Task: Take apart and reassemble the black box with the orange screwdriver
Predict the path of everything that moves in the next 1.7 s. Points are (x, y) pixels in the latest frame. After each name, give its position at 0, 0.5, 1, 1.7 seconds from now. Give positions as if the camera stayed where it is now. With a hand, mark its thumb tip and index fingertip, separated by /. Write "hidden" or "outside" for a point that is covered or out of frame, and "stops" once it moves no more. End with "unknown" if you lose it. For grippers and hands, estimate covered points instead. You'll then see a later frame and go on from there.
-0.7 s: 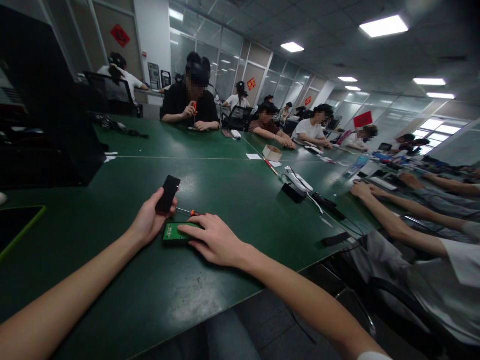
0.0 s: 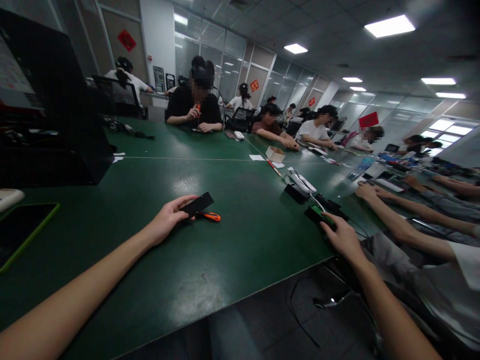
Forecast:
flat black box lid: (197, 205) (209, 217) (254, 213) (326, 213)
left hand: (192, 216)/(200, 197) (202, 224)/(206, 209) (204, 223)/(209, 213) (205, 223)/(210, 217)
right hand: (323, 222)/(322, 214) (236, 234)/(231, 217) (259, 221)/(252, 211) (320, 214)/(319, 209)

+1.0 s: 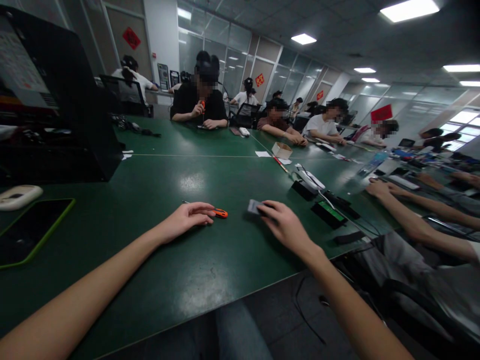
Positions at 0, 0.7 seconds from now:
flat black box lid: (260, 209) (335, 209)
right hand: (266, 217)/(259, 207) (328, 211)/(327, 206)

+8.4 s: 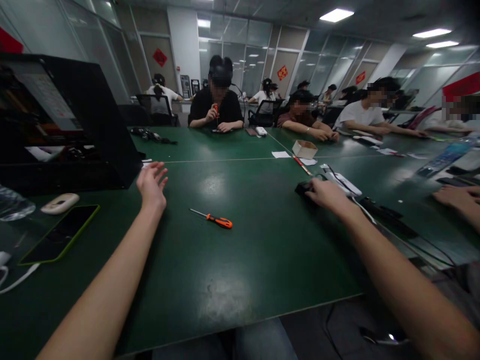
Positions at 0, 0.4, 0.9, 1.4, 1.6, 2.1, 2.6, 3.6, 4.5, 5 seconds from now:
orange and black screwdriver: (211, 218) (211, 218) (187, 244) (200, 260) (205, 257) (197, 245) (233, 205) (238, 196) (237, 186) (237, 187)
black box base with green circuit board: hidden (204, 211) (213, 217) (214, 219) (214, 219) (215, 222) (216, 222) (216, 223) (222, 222) (223, 222)
flat black box lid: hidden (204, 206) (213, 211) (214, 214) (215, 214) (215, 216) (215, 216) (216, 217) (222, 216) (224, 216)
left hand: (162, 166)/(166, 164) (206, 213)/(206, 195) (212, 219)/(213, 206) (213, 218)/(215, 208) (213, 219)/(219, 207) (217, 222)/(221, 210) (219, 222)/(222, 212) (219, 221)/(225, 212) (222, 226)/(224, 211) (224, 225)/(225, 213)

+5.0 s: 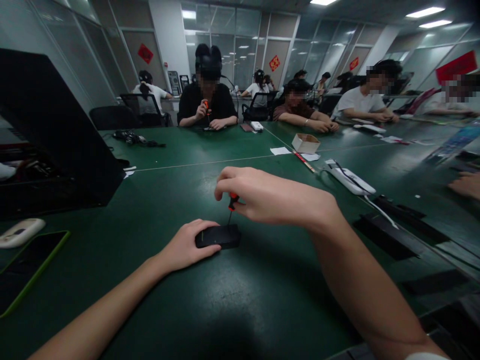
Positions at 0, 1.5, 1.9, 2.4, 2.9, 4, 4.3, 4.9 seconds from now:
orange and black screwdriver: (232, 204) (218, 220) (222, 221) hidden hidden (235, 234) (262, 225) (254, 223)
flat black box lid: (219, 234) (219, 234) (219, 234) (209, 238) (217, 236) stops
right hand: (237, 203)/(221, 203) (220, 216)/(212, 221) (224, 219)/(209, 225) (212, 227)/(206, 230) (219, 223)/(218, 227) (241, 231)/(238, 238) (266, 223)/(267, 230) (262, 223)/(259, 231)

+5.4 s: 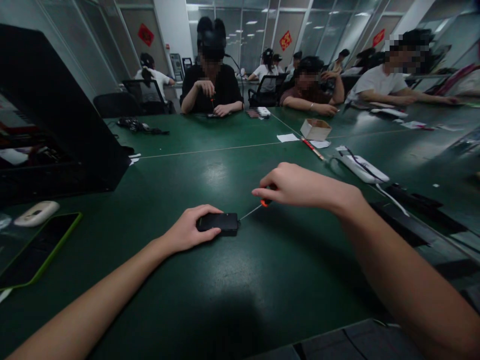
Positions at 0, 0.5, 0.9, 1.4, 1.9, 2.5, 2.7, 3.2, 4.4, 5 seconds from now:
orange and black screwdriver: (265, 202) (251, 220) (246, 213) (239, 211) (237, 209) (234, 209) (234, 212) (236, 212) (229, 211) (229, 211)
left hand: (220, 230)/(223, 216) (220, 229)/(223, 215) (220, 230)/(224, 215) (220, 232)/(224, 216) (220, 232)/(225, 213) (219, 232)/(226, 213) (219, 233)/(225, 214) (214, 235)/(216, 217) (211, 238)/(213, 220) (211, 240)/(212, 221)
right hand: (253, 195)/(265, 203) (244, 212)/(252, 223) (245, 209)/(254, 213) (239, 214)/(244, 212) (238, 213)/(235, 209) (238, 214)/(231, 207) (238, 216)/(229, 211) (238, 217)/(234, 213) (228, 240)/(224, 219) (228, 240)/(223, 221)

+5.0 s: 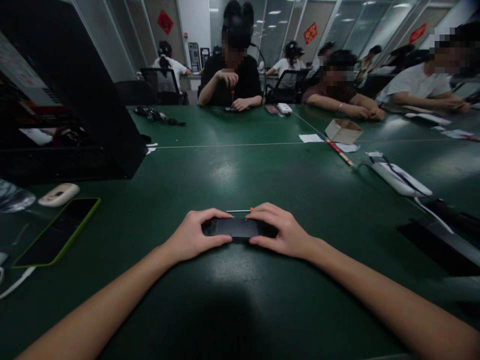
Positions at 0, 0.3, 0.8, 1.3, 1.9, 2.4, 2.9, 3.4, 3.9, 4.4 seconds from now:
black box base with green circuit board: (239, 234) (238, 234) (240, 235) (237, 236) (235, 237) (264, 210) (374, 193) stops
flat black box lid: (234, 227) (234, 227) (235, 226) (235, 227) (214, 200) (217, 197) (220, 199) (241, 222) (298, 184) hidden
left hand: (231, 239)/(232, 219) (232, 239)/(232, 219) (232, 238)/(233, 217) (232, 239)/(234, 218) (203, 194)/(204, 213) (211, 201)/(213, 206) (213, 202)/(216, 206) (223, 222)/(233, 223) (223, 224)/(231, 204) (225, 225)/(235, 217)
right hand: (251, 242)/(245, 220) (251, 243)/(246, 220) (251, 242)/(247, 220) (253, 242)/(248, 221) (248, 250)/(241, 219) (272, 218)/(264, 197) (357, 173)/(358, 171) (283, 203)/(274, 197) (303, 192)/(301, 183) unknown

